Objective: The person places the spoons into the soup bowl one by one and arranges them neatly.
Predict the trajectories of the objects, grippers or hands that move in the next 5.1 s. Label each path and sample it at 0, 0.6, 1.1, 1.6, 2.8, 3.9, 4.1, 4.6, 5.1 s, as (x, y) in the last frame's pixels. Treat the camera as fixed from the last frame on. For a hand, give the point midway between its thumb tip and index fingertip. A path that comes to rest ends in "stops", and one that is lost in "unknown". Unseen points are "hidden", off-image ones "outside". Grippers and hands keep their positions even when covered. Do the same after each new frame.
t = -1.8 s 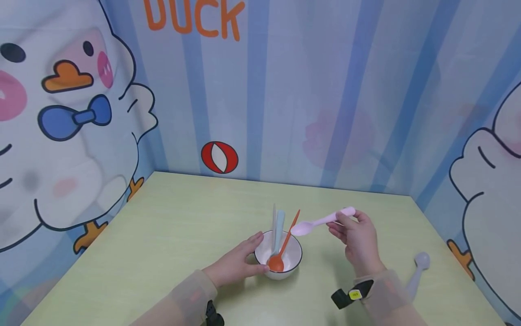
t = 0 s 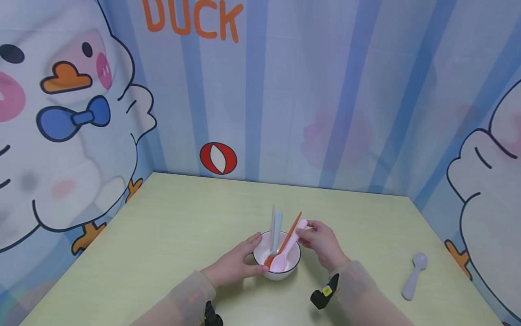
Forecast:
lavender plastic spoon: (414, 275) (414, 275) (414, 275) (414, 275) (414, 275) (414, 275) (417, 263) (411, 266) (385, 259)
right hand: (295, 222) (289, 218) (287, 217) (287, 218) (337, 234) (395, 250) (390, 255) (379, 261) (360, 256)

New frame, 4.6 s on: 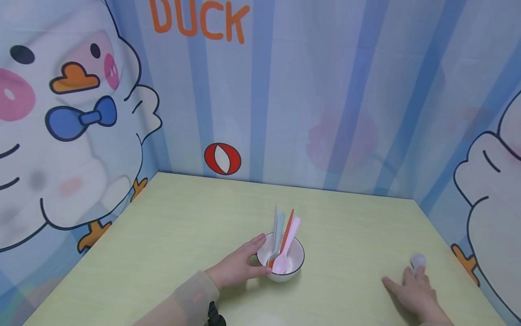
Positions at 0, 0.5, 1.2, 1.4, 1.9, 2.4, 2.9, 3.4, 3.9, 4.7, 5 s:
lavender plastic spoon: (418, 270) (391, 262) (348, 253) (339, 252) (331, 253) (333, 259) (331, 260) (330, 262) stops
right hand: (384, 264) (364, 259) (329, 257) (322, 259) (319, 258) (327, 261) (334, 263) (337, 263) (339, 266) (339, 268) (340, 271)

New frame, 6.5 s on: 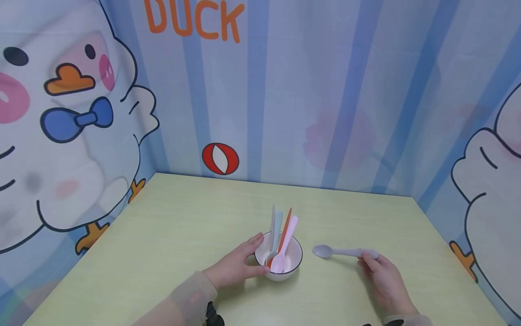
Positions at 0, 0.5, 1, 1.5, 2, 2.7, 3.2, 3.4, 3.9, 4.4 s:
lavender plastic spoon: (345, 253) (352, 251) (352, 255) (352, 256) (352, 256) (357, 246) (343, 229) (335, 226) (315, 227) (305, 233)
right hand: (353, 245) (362, 240) (366, 239) (368, 243) (368, 244) (373, 233) (359, 215) (350, 212) (329, 212) (319, 216)

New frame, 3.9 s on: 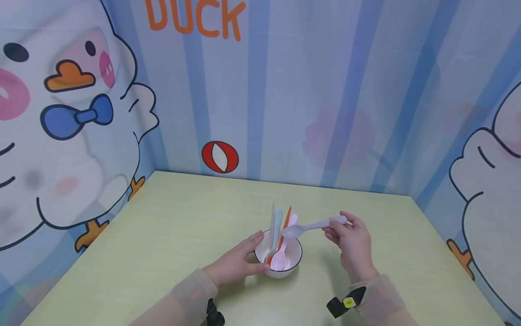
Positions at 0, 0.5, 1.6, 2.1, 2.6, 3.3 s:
lavender plastic spoon: (314, 225) (305, 231) (294, 244) (291, 244) (288, 243) hidden
right hand: (329, 211) (319, 214) (302, 217) (297, 217) (294, 216) unknown

